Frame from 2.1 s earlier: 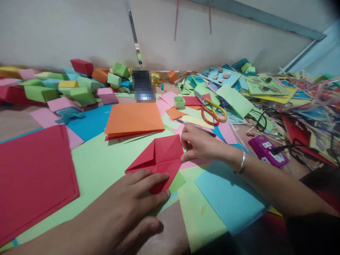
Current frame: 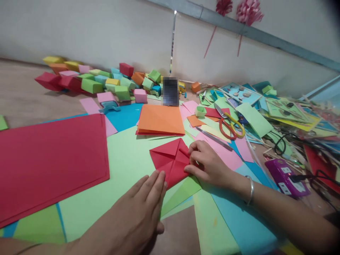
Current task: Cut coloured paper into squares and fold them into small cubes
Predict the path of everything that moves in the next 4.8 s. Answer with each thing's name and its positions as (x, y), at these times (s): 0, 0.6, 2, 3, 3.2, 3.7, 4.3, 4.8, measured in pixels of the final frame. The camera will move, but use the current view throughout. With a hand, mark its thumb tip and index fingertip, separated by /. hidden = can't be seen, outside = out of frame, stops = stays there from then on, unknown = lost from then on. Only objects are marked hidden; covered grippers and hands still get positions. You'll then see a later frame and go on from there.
left hand: (166, 217)/(166, 187) (165, 215)/(166, 186) (161, 204)/(170, 194) (171, 200)/(173, 187) (169, 198)/(170, 190) (167, 198)/(171, 189) (163, 182)/(172, 180) (161, 172)/(168, 175)
right hand: (184, 166)/(194, 169) (185, 165)/(190, 168) (182, 167)/(185, 163) (190, 170)/(193, 158) (195, 165)/(198, 159) (193, 175)/(188, 174) (187, 170)/(187, 170) (184, 173)/(182, 174)

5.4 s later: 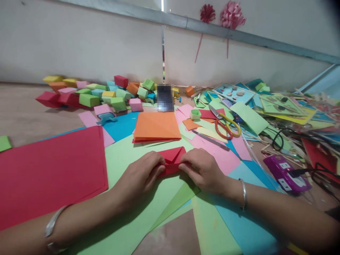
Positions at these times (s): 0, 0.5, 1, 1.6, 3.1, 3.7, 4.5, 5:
red folded paper: (171, 161) (170, 161) (170, 161) (171, 172) (172, 160) (169, 144) (185, 170) (186, 164)
left hand: (163, 162)/(160, 171) (160, 158)/(160, 154) (164, 164)/(162, 151) (160, 170)/(157, 172) (159, 155)/(163, 149) (180, 144)/(181, 140) (189, 183)/(197, 175) (184, 176)/(198, 164)
right hand: (180, 163)/(181, 168) (178, 161)/(183, 163) (178, 162)/(183, 163) (179, 161)/(189, 163) (188, 161)/(180, 158) (190, 164)/(180, 168) (200, 160)/(202, 164) (197, 152)/(203, 158)

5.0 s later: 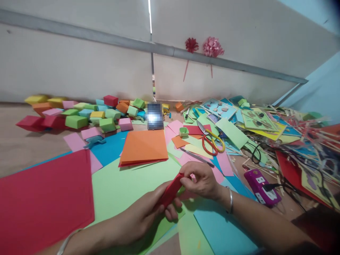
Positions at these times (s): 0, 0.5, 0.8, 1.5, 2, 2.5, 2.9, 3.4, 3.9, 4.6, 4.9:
red folded paper: (171, 191) (173, 193) (171, 193) (171, 194) (171, 192) (171, 195) (172, 197) (158, 187) (157, 181) (156, 175) (156, 174)
slim silver craft knife: (198, 157) (198, 157) (198, 157) (198, 157) (198, 157) (198, 157) (198, 157) (198, 157) (192, 159) (179, 164) (180, 172)
left hand: (169, 203)/(183, 189) (172, 201)/(181, 194) (167, 192)/(170, 196) (164, 193)/(173, 195) (166, 191)/(167, 197) (162, 195)/(168, 200) (159, 196)/(167, 200) (149, 185)/(154, 190) (148, 181)/(155, 183) (150, 175)/(154, 176) (150, 174)/(154, 174)
right hand: (181, 178)/(186, 183) (182, 181)/(184, 187) (179, 187)/(182, 193) (178, 189)/(170, 187) (168, 203)/(173, 192) (167, 209)/(169, 199) (173, 199)/(170, 199) (162, 195)/(162, 192) (179, 169)/(176, 165) (200, 158)/(193, 162) (199, 169)/(192, 169)

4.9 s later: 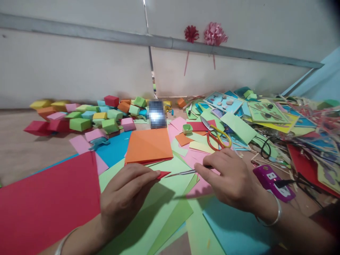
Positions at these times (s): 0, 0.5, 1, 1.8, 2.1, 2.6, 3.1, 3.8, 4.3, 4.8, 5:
red folded paper: (161, 175) (162, 174) (164, 179) (155, 193) (163, 181) (157, 166) (168, 181) (167, 175) (168, 176) (169, 180) (173, 181)
slim silver craft knife: (186, 172) (187, 171) (180, 174) (207, 155) stops
left hand: (156, 175)/(159, 175) (156, 175)/(160, 176) (154, 182)/(162, 183) (158, 174)/(160, 179) (161, 174)/(160, 170) (165, 172)/(174, 171) (164, 182)/(177, 174) (161, 178)/(170, 171) (165, 181)/(172, 176) (167, 184)/(176, 177) (166, 185)/(174, 185)
right hand: (206, 168)/(199, 168) (207, 167)/(198, 167) (195, 175)/(189, 172) (165, 179)/(174, 185) (166, 178)/(168, 182) (170, 182)/(168, 185) (173, 175)/(172, 177) (172, 179)/(171, 174) (174, 174)/(177, 180) (177, 171)/(172, 166) (170, 180)/(168, 177)

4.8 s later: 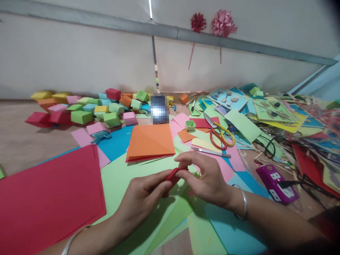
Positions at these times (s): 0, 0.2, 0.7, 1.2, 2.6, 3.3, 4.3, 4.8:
red folded paper: (172, 177) (176, 178) (174, 189) (168, 183) (172, 177) (172, 170) stops
left hand: (169, 181)/(178, 174) (169, 182)/(176, 182) (174, 188)/(179, 193) (165, 178)/(170, 182) (165, 174)/(159, 174) (162, 176)/(165, 173) (167, 192)/(166, 172) (160, 183)/(162, 171)
right hand: (180, 168)/(175, 163) (173, 177)/(171, 174) (171, 185)/(174, 192) (170, 177)/(176, 180) (179, 170)/(178, 174) (180, 159)/(181, 166) (186, 182)/(188, 184) (190, 179)/(192, 184)

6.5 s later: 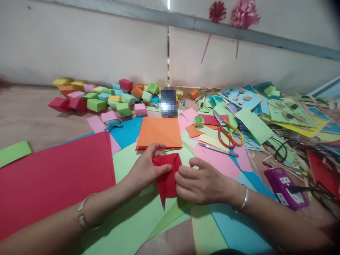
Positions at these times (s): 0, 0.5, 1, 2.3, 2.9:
red folded paper: (168, 177) (173, 173) (172, 170) (171, 166) (169, 166)
left hand: (171, 163)/(165, 149) (160, 169)/(157, 178) (162, 188)/(169, 182) (160, 168)/(158, 173) (156, 169)/(154, 166)
right hand: (179, 181)/(180, 184) (187, 177)/(190, 179) (187, 177)/(185, 175) (179, 167)/(183, 169) (180, 167)/(181, 156)

